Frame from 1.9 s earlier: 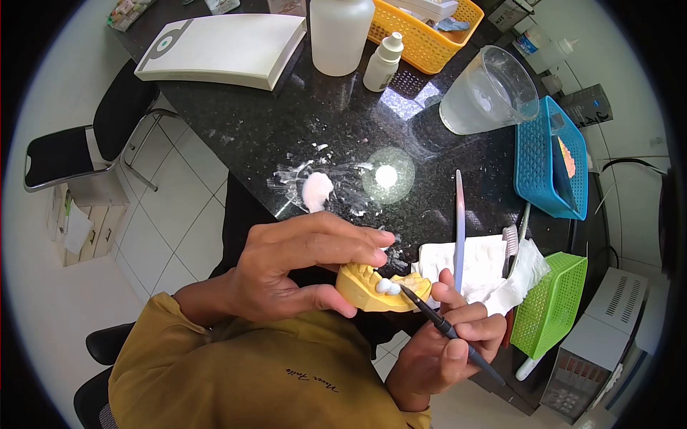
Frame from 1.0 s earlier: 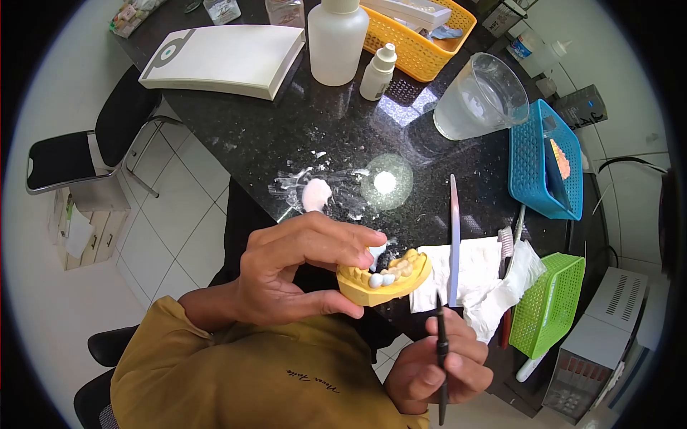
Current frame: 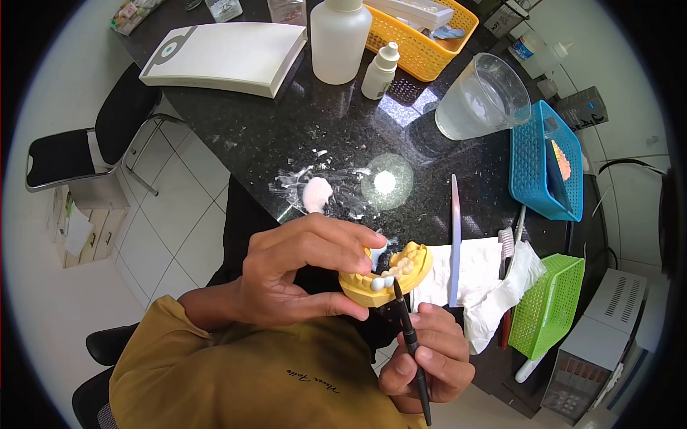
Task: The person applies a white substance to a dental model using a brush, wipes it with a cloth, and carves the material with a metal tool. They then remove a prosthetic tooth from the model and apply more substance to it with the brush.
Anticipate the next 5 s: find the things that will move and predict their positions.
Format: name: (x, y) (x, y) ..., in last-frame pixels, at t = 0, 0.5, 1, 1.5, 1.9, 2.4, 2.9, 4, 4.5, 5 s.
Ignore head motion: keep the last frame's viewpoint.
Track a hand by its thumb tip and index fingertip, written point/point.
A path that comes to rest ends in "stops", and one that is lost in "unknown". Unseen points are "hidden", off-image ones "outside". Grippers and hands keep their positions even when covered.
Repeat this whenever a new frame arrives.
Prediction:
yellow dental model: (386, 280) (377, 273) (352, 240) (353, 242) (373, 267) (363, 247) (359, 236) (364, 239) (367, 243) (372, 242)
black brush: (412, 345) (529, 333) (586, 88) (554, 335) (496, 353) (439, 342) (431, 322) (431, 333) (416, 340) (409, 334)
left hand: (363, 318)/(367, 263) (351, 320)/(353, 250) (332, 280)/(328, 214) (333, 283)/(328, 219) (352, 306)/(342, 241) (351, 277)/(338, 229) (350, 279)/(333, 222) (351, 280)/(334, 224) (354, 277)/(338, 230) (360, 277)/(342, 236)
right hand: (389, 348)/(423, 346) (529, 357)/(540, 323) (553, 80)/(554, 84) (547, 315)/(556, 306) (488, 335)/(496, 327) (432, 326)/(445, 317) (419, 301)/(431, 299) (411, 308)/(423, 307) (392, 350)/(414, 343) (383, 340)/(415, 335)

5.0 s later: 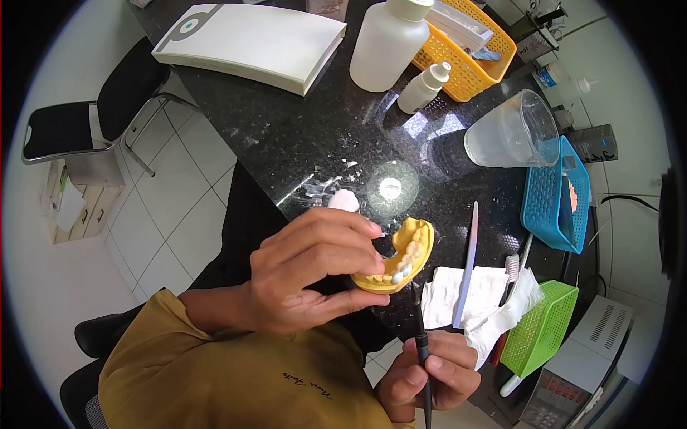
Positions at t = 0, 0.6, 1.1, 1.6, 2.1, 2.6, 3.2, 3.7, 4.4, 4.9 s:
yellow dental model: (399, 265) (400, 264) (400, 264) (400, 265) (401, 264) (400, 266) (403, 277) (443, 327) (438, 342) (439, 339)
black brush: (424, 354) (418, 351) (417, 351) (418, 350) (418, 350) (419, 351) (498, 405) (498, 387) (472, 398) (520, 399)
crumpled white tissue: (511, 307) (511, 307) (511, 307) (511, 307) (511, 307) (511, 307) (511, 307) (504, 330) (462, 325) (527, 337)
left hand: (381, 297)/(374, 259) (381, 297)/(375, 261) (385, 294)/(375, 263) (380, 298)/(374, 262) (382, 299)/(375, 261) (381, 301)/(374, 261) (392, 309)/(390, 260) (423, 349)/(437, 316) (426, 363)/(440, 336) (421, 359)/(435, 326)
right hand: (398, 358)/(431, 356) (394, 356)/(425, 353) (395, 356)/(426, 353) (398, 362)/(426, 354) (397, 357)/(426, 354) (396, 357)/(426, 354) (495, 380)/(520, 362) (495, 349)/(502, 342) (435, 360)/(463, 348) (540, 359)/(542, 347)

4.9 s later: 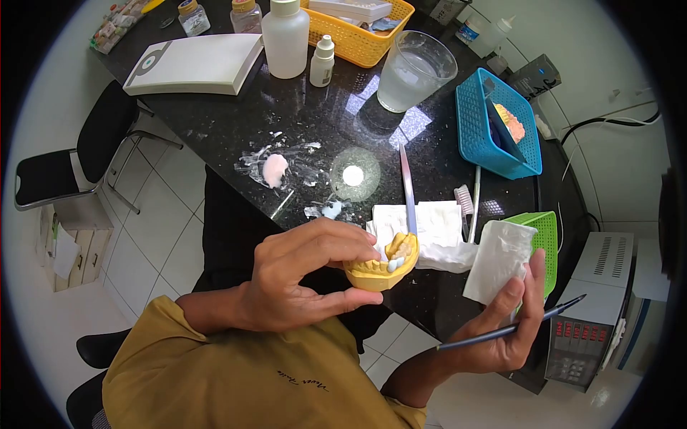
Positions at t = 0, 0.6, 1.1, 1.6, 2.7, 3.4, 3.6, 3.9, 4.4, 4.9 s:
yellow dental model: (384, 266) (328, 207) (322, 197) (322, 196) (328, 197) (328, 194) (328, 194) (327, 194) (330, 195) (332, 199)
black brush: (513, 327) (420, 296) (398, 285) (394, 286) (384, 280) (362, 276) (367, 277) (359, 273) (362, 273) (372, 277)
crumpled white tissue: (500, 261) (477, 221) stops
left hand: (376, 295)/(372, 249) (320, 245)/(308, 188) (319, 229)/(300, 178) (320, 229)/(301, 179) (327, 237)/(302, 183) (330, 230)/(304, 185) unknown
right hand: (517, 272)/(519, 263) (408, 278)/(418, 265) (376, 265)/(388, 258) (365, 264)/(377, 255) (357, 294)/(381, 275) (341, 286)/(364, 270) (343, 287)/(367, 269) (345, 284)/(367, 268) (345, 286)/(368, 270) (347, 288)/(374, 273)

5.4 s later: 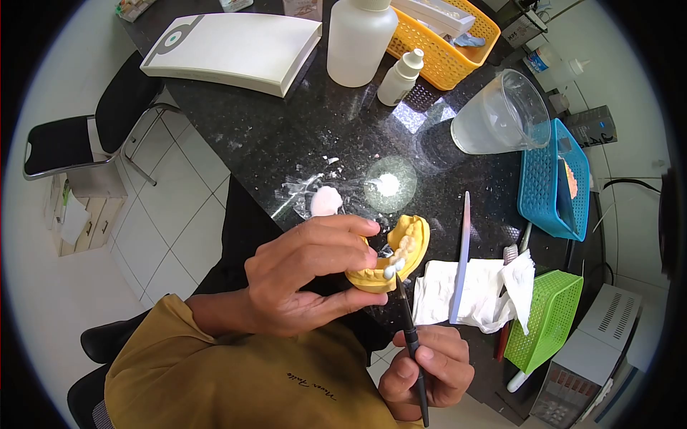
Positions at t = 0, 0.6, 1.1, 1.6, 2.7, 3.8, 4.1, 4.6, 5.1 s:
yellow dental model: (393, 262) (390, 262) (380, 244) stops
black brush: (414, 347) (433, 352) (420, 349) (424, 351) (401, 340) (404, 341) (398, 342) (442, 355) (427, 348)
left hand: (375, 297)/(367, 253) (376, 294)/(368, 246) (365, 278)/(359, 216) (369, 281)/(360, 221) (376, 286)/(362, 234) (375, 287)/(359, 240) (375, 281)/(363, 241) (376, 285)/(361, 240) (374, 287)/(361, 241)
right hand: (389, 356)/(421, 346) (417, 340)/(432, 327) (402, 327)/(418, 324) (403, 329)/(420, 324) (376, 341)/(409, 340) (382, 346)/(410, 343) (374, 344)/(405, 342) (403, 358)/(437, 354) (405, 327)/(423, 321)

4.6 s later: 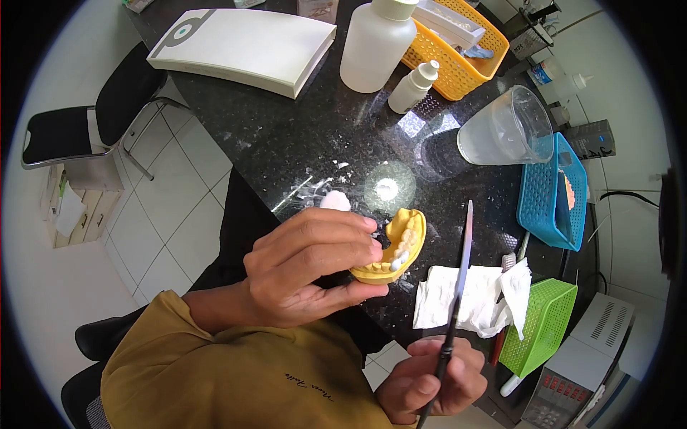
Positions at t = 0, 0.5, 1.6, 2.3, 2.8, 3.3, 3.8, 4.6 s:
yellow dental model: (394, 253) (389, 254) (387, 253) (383, 263) stops
black brush: (444, 358) (429, 351) (423, 355) (415, 344) stops
left hand: (383, 289)/(372, 246) (380, 292)/(372, 247) (381, 291)/(368, 243) (386, 305)/(372, 252) (388, 304)/(374, 254) stops
right hand: (407, 361)/(441, 357) (407, 331)/(425, 325) (404, 333)/(418, 328) (389, 346)/(418, 347) stops

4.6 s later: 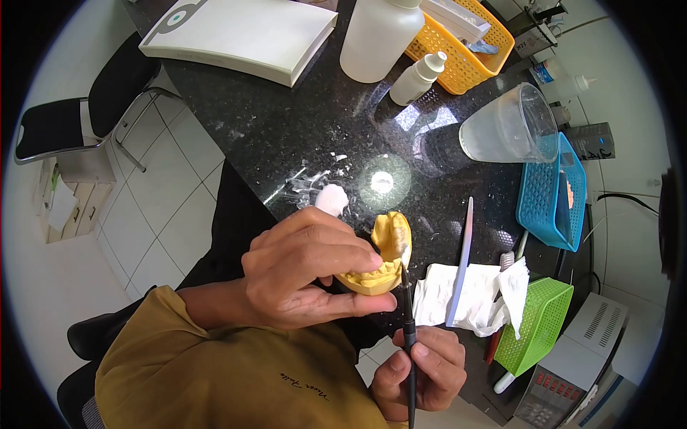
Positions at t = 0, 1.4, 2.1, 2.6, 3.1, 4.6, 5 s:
black brush: (410, 343) (428, 360) (401, 355) (424, 354) (406, 353) (429, 347) (426, 347)
left hand: (389, 300)/(379, 254) (381, 300)/(371, 253) (375, 302)/(351, 255) (370, 290)/(352, 259) (370, 292)/(353, 259) (365, 298)/(339, 242) (365, 297)/(341, 243)
right hand: (383, 345)/(416, 344) (392, 359)/(429, 358) (379, 361)/(410, 358) (388, 359)/(425, 358) (375, 358)/(410, 354) (416, 327)/(427, 322) (408, 328)/(420, 321)

